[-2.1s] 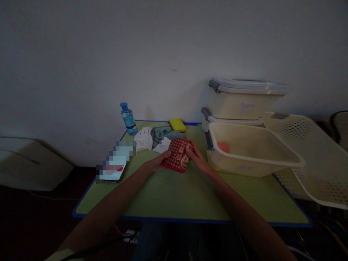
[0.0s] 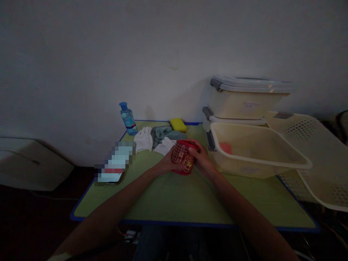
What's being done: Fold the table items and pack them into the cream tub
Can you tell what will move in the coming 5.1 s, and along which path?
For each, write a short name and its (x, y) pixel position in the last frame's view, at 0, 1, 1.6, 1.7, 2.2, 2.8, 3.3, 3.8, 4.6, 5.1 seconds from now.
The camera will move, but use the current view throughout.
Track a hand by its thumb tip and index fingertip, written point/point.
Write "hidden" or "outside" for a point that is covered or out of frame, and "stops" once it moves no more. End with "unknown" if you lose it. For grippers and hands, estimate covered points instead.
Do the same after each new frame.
left hand: (186, 168)/(184, 146) (186, 171)/(185, 147) (187, 171)/(185, 149) (187, 171)/(185, 149) (183, 181)/(182, 140) (186, 179)/(182, 139) (187, 173)/(180, 138) (186, 177)/(181, 138) (186, 173)/(179, 136) (188, 172)/(179, 137)
right hand: (187, 148)/(185, 142) (186, 149)/(186, 147) (186, 149)/(194, 144) (186, 149)/(196, 145) (190, 142)/(193, 143) (188, 143)/(185, 143) (187, 144)/(181, 145) stops

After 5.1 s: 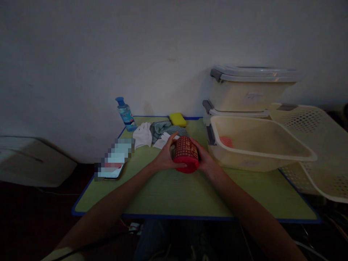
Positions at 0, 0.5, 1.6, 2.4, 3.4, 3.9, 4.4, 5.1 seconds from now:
red cylindrical pouch with gold pattern: (186, 154) (185, 155) (182, 151) (183, 151) (173, 142) (209, 120) (269, 117) (260, 139)
left hand: (188, 167)/(179, 131) (188, 171)/(179, 132) (186, 168)/(170, 131) (187, 165)/(172, 134) unknown
right hand: (187, 137)/(182, 140) (186, 137)/(180, 140) (179, 149)/(185, 136) (178, 148)/(185, 133) (170, 158)/(177, 123) (210, 133)/(210, 93) (261, 126)/(279, 99) (254, 143)/(261, 125)

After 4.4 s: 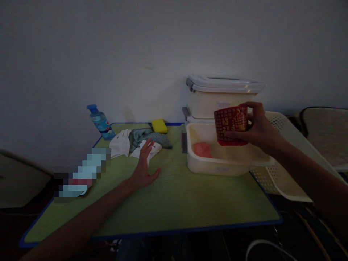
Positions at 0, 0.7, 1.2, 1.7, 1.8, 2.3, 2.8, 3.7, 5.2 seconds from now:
red cylindrical pouch with gold pattern: (231, 125) (229, 144) (227, 150) (227, 150) (227, 150) (221, 149) (221, 149) (225, 149) (223, 148)
left hand: (161, 166)/(154, 146) (161, 166)/(158, 146) (161, 167)/(161, 148) (161, 168)/(163, 148) (161, 168)/(163, 148) (161, 169)/(166, 151) (179, 179)/(185, 157) (217, 166)/(206, 168) (219, 167)/(206, 168)
right hand: (224, 134)/(239, 108) (225, 149)/(230, 131) (225, 154)/(221, 136) unknown

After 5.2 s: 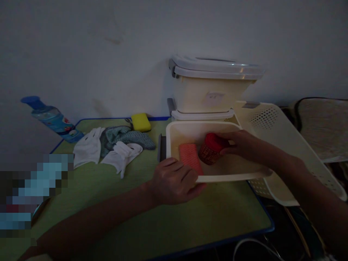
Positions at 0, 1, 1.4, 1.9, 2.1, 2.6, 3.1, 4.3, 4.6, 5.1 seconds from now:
left hand: (206, 181)/(190, 180) (185, 194)/(199, 172) (140, 170)/(137, 145) (134, 167)/(133, 148) (132, 165)/(132, 149) (123, 162)/(131, 154) (131, 160)/(128, 139) (203, 64)/(181, 45) (199, 62)/(179, 44) (200, 63)/(181, 53)
right hand: (220, 150)/(212, 142) (217, 146)/(209, 135) (124, 171)/(110, 152) (135, 167)/(129, 154) (135, 166)/(129, 155) (133, 166)/(128, 164) (117, 184)/(106, 174) (258, 67)/(267, 55) (253, 67)/(256, 59) (254, 69)/(257, 61)

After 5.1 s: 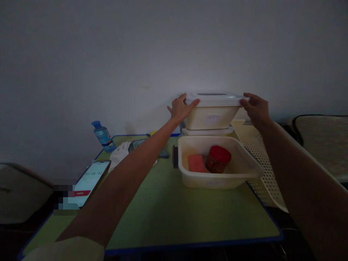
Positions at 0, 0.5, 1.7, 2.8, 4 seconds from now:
white lid with grey handle: (215, 97) (215, 88) (216, 139) (214, 152) (213, 160)
left hand: (199, 99)/(187, 93) (198, 95)/(187, 86) (189, 158)/(181, 140) (191, 173)/(182, 152) (177, 178)/(174, 155)
right hand: (239, 100)/(241, 95) (241, 92)/(247, 86) (253, 161)/(262, 147) (252, 171)/(254, 159) (262, 178)/(260, 165)

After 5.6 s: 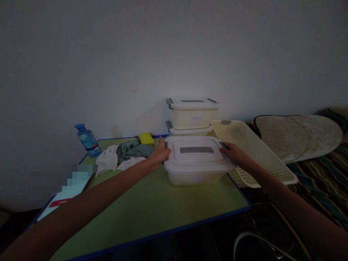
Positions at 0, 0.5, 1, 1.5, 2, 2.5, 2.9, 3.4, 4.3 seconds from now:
white lid with grey handle: (198, 153) (198, 152) (197, 154) (197, 154) (197, 154) (197, 154) (197, 154) (197, 154) (199, 160)
cream storage box with latched lid: (194, 114) (194, 114) (194, 114) (194, 113) (198, 109) (216, 123) (218, 148) (216, 146) (230, 145)
left hand: (170, 149)/(163, 132) (171, 150)/(165, 135) (179, 129)/(173, 118) (183, 127)/(177, 117) (181, 123)/(177, 114) (182, 141)/(177, 125) (181, 157)/(176, 143) (179, 161)/(167, 140) (183, 154)/(176, 139)
right hand: (219, 148)/(215, 149) (221, 148)/(217, 148) (211, 127)/(213, 125) (203, 124)/(206, 121) (207, 123)/(216, 118) (221, 143)/(228, 129) (221, 160)/(227, 145) (225, 158)/(228, 150) (230, 153)/(227, 149)

